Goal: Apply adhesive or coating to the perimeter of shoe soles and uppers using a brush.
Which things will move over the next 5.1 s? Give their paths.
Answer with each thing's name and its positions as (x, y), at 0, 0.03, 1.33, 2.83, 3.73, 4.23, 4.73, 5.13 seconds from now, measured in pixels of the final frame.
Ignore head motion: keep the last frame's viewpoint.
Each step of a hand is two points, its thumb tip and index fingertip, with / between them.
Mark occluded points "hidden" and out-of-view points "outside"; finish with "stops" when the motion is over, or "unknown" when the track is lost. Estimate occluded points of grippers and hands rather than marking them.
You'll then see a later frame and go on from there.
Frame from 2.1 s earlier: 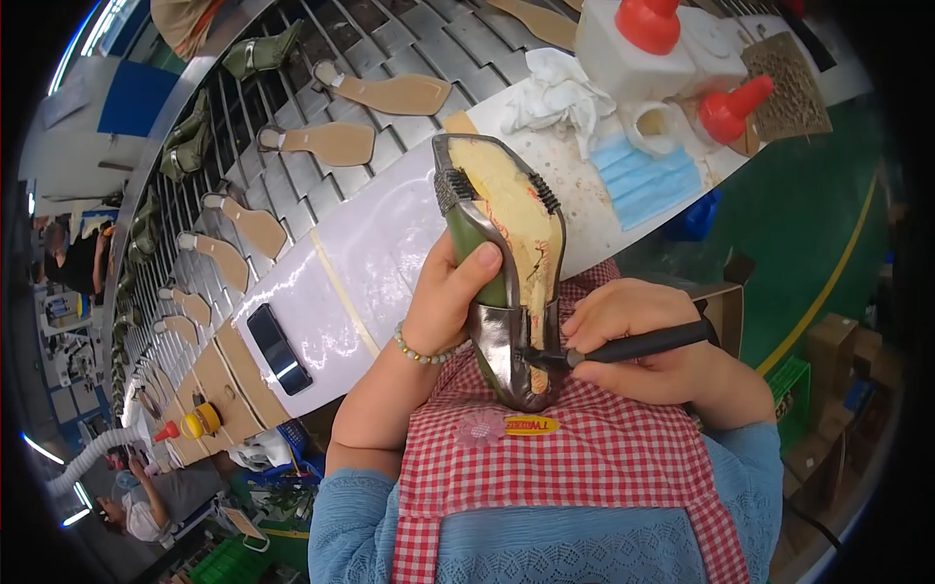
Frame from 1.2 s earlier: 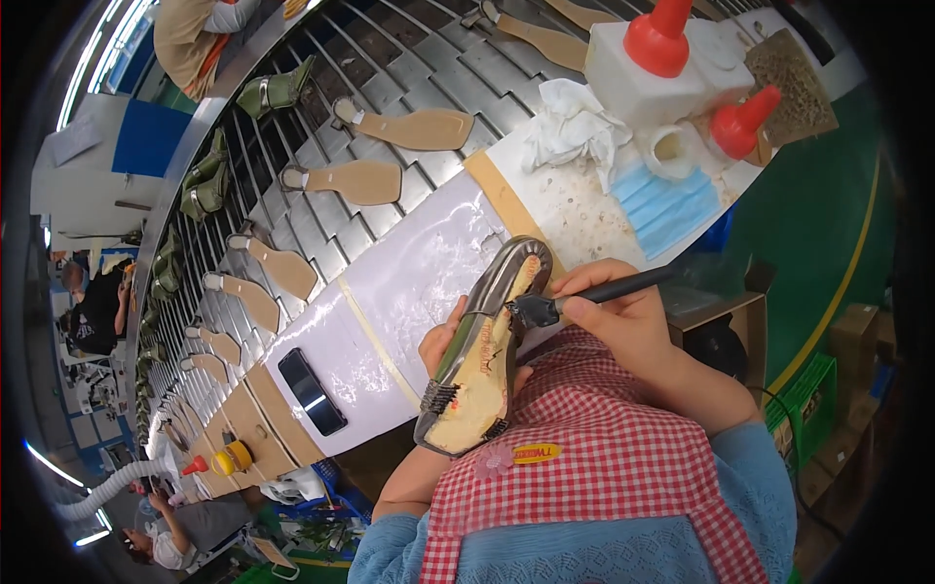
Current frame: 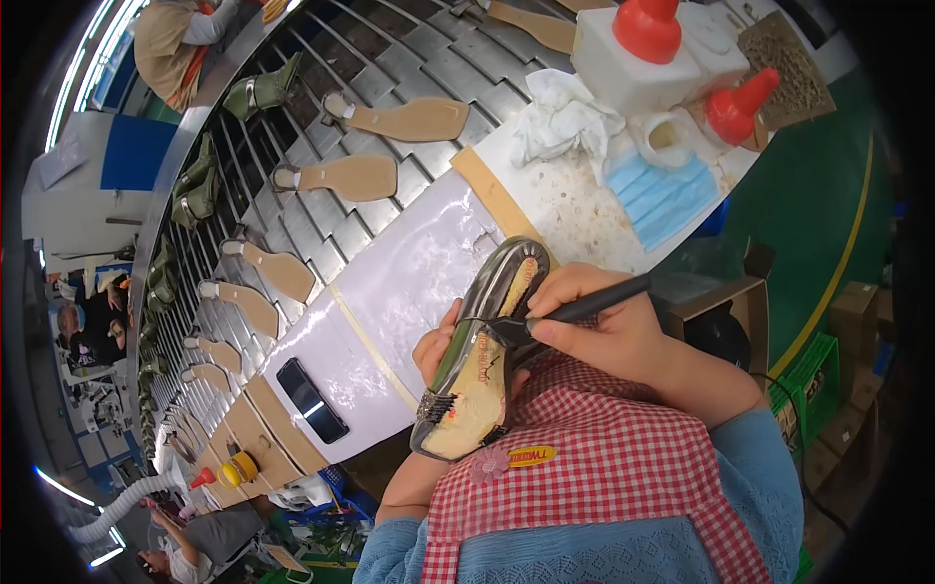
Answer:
black glue brush: (570, 311) (570, 304) (586, 157) (682, 142) (693, 158) (629, 376) (574, 460) (559, 486)
metallic shoe upper on green last: (479, 350) (478, 348) (380, 1) stops
metallic shoe upper on green last: (260, 91) (260, 91) (260, 91) (350, 294) (434, 357) (493, 361) (490, 370) (481, 373)
left hand: (513, 369)/(490, 310) (511, 366)/(491, 306) (304, 54)/(301, 33) (385, 310)/(348, 260) (465, 350)/(399, 302) (512, 344)/(460, 323) (500, 354)/(452, 332) (492, 352)/(442, 333)
right hand: (548, 329)/(547, 311) (552, 323)/(549, 305) (579, 173)/(570, 157) (675, 154)/(681, 137) (701, 148)/(692, 160) (625, 392)/(624, 353) (538, 466)/(544, 450) (525, 479)/(530, 470)

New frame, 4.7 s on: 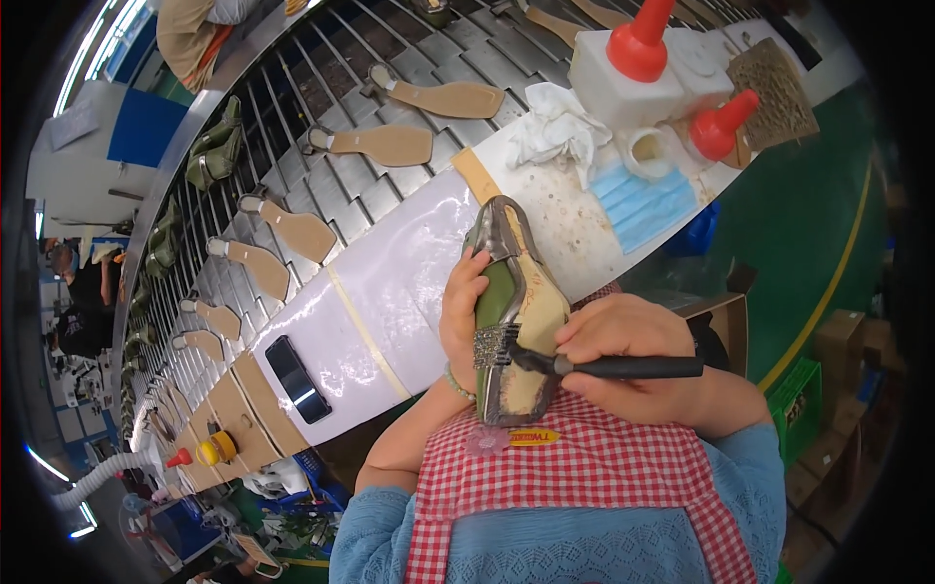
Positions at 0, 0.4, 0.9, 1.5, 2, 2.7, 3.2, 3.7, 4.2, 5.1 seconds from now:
black glue brush: (606, 366) (597, 389) (606, 259) (579, 356) (608, 326) (672, 159) (670, 166) (595, 334) (544, 380) (530, 417)
metallic shoe upper on green last: (514, 311) (508, 311) (456, 296) (494, 315) (490, 318) (412, 308) (412, 306) (469, 305) (474, 328) (470, 339)
left hand: (517, 306)/(480, 278) (511, 304)/(473, 275) (416, 342)/(484, 260) (458, 387)/(517, 300) (452, 381)/(506, 294) (353, 331)/(428, 277) (340, 320)/(432, 267) (402, 282)/(487, 267) (417, 311)/(494, 286) (409, 318)/(488, 299)
right hand: (573, 378)/(581, 355) (563, 389)/(573, 370) (617, 256)/(601, 239) (549, 371)/(553, 351) (592, 344)/(597, 312) (660, 166)/(666, 155) (686, 156)/(674, 168) (601, 344)/(597, 308) (515, 400)/(515, 378) (497, 428)/(501, 410)

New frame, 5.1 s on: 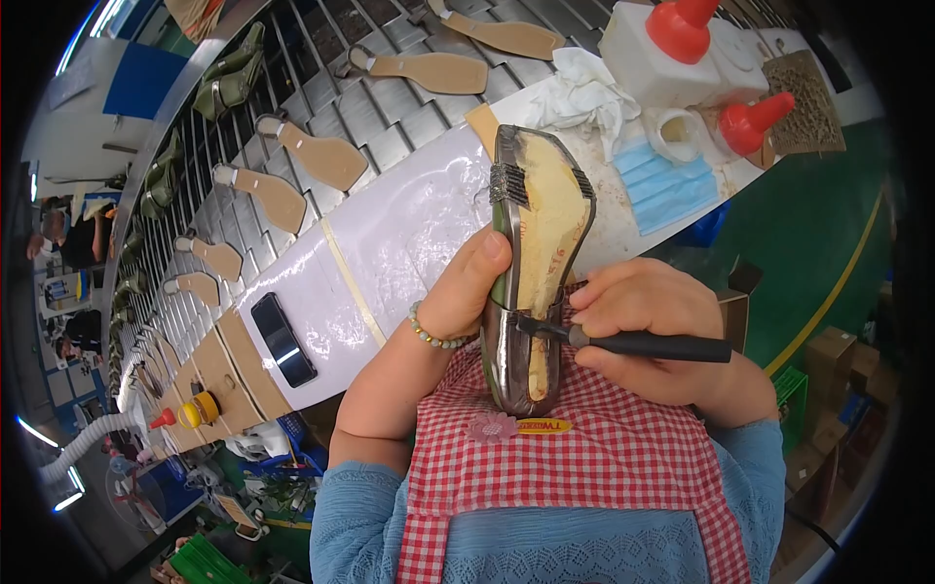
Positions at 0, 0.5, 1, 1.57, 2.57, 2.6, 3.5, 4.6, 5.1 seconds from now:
black glue brush: (625, 342) (660, 292) (577, 254) (554, 261) (605, 244) (606, 241) (578, 139) (624, 221) (524, 146)
metallic shoe upper on green last: (535, 267) (450, 227) (434, 308) (428, 314) (349, 191) (341, 171) outside stops
left hand: (490, 228)/(553, 228) (410, 238)/(456, 182) (486, 329)/(429, 262) (478, 345)/(429, 281) (291, 211)/(324, 168) (278, 186)/(312, 145) outside (437, 374)/(435, 378) (465, 370)/(466, 371)
right hand: (585, 357)/(598, 332) (643, 323)/(646, 284) (558, 262)/(559, 243) (524, 266)/(534, 253) (587, 257)/(590, 234) (587, 256)/(590, 234) (567, 155)/(567, 141) (625, 222)/(605, 203) (527, 145)/(514, 140)

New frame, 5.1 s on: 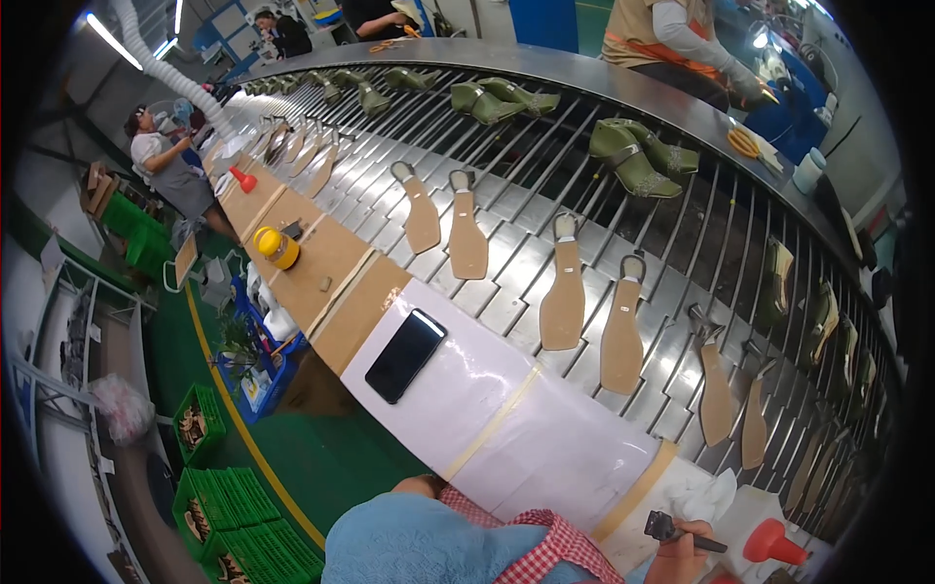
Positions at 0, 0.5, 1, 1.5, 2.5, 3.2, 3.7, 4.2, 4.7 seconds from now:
black glue brush: (684, 536) (628, 570) outside outside (670, 577) (690, 570) (692, 579) (687, 564) outside
metallic shoe upper on green last: (631, 161) (631, 161) (631, 161) (631, 161) (692, 188) (495, 403) (554, 384) (517, 439) (531, 500)
left hand: (452, 477)/(450, 475) (461, 446)/(457, 441) (467, 469)/(473, 450) (523, 475)/(552, 462) (705, 163)/(716, 159) (514, 460)/(529, 425) (571, 465)/(586, 424) (537, 536)/(584, 478) (547, 544)/(575, 501)
right hand: (685, 539)/(685, 527) (629, 570)/(637, 561) outside outside (662, 576)/(674, 571) (683, 570)/(694, 570) (684, 576)/(693, 575) (697, 568)/(682, 566) outside

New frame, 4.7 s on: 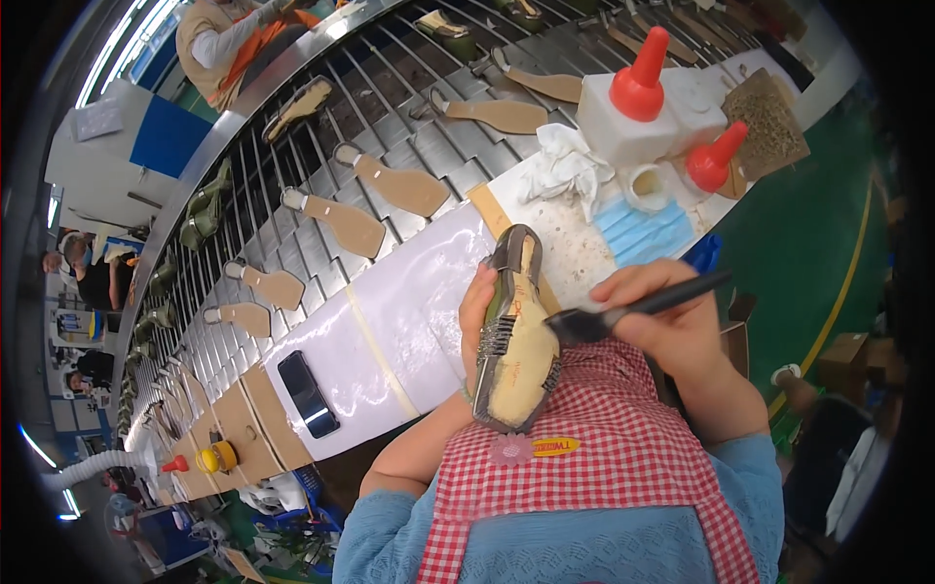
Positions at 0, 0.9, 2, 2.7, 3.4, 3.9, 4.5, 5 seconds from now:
black glue brush: (637, 307) (599, 353) (605, 303) (676, 199) (679, 200) (693, 204) (576, 381) (571, 414)
metallic shoe upper on green last: (514, 330) (496, 333) (518, 336) (465, 341) (438, 330) (472, 321) (489, 345) (491, 353)
left hand: (545, 324)/(484, 276) (521, 335)/(483, 286) (517, 389)/(539, 327) (453, 376)/(470, 320) (419, 356)/(440, 302) (430, 298)/(475, 282) (475, 337)/(492, 304) (478, 345)/(495, 314)
right hand: (623, 328)/(624, 297) (574, 372)/(580, 346) (571, 333)/(573, 310) (667, 209)/(678, 193) (671, 200)/(673, 195) (716, 205)/(700, 204) (552, 403)/(554, 383) (547, 435)/(550, 415)

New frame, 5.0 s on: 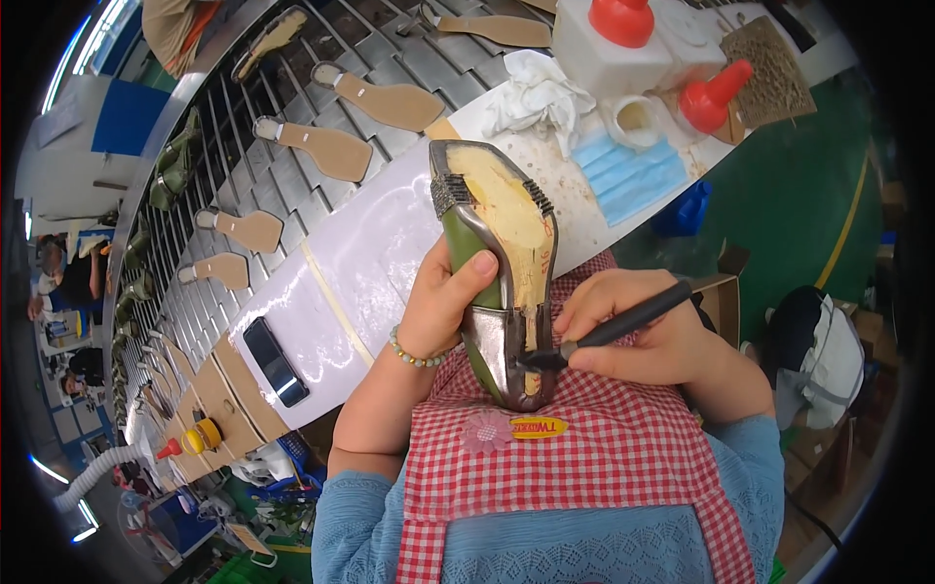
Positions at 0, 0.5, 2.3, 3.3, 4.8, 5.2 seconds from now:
black glue brush: (606, 330) (631, 301) (538, 234) (529, 108) (636, 126) (646, 128)
metallic shoe upper on green last: (500, 270) (441, 247) (343, 261) outside stops
metallic shoe upper on green last: (270, 42) (270, 42) (270, 42) (276, 43) (344, 255) (365, 274)
left hand: (489, 254)/(502, 224) (419, 244)/(429, 204) (336, 291)/(327, 246) (324, 7)/outside (337, 277)/(334, 231) (369, 286)/(359, 247)
right hand: (579, 358)/(583, 332) (602, 331)/(602, 296) (518, 249)/(517, 226) (515, 126)/(519, 113) (632, 137)/(639, 122) (634, 141)/(640, 125)

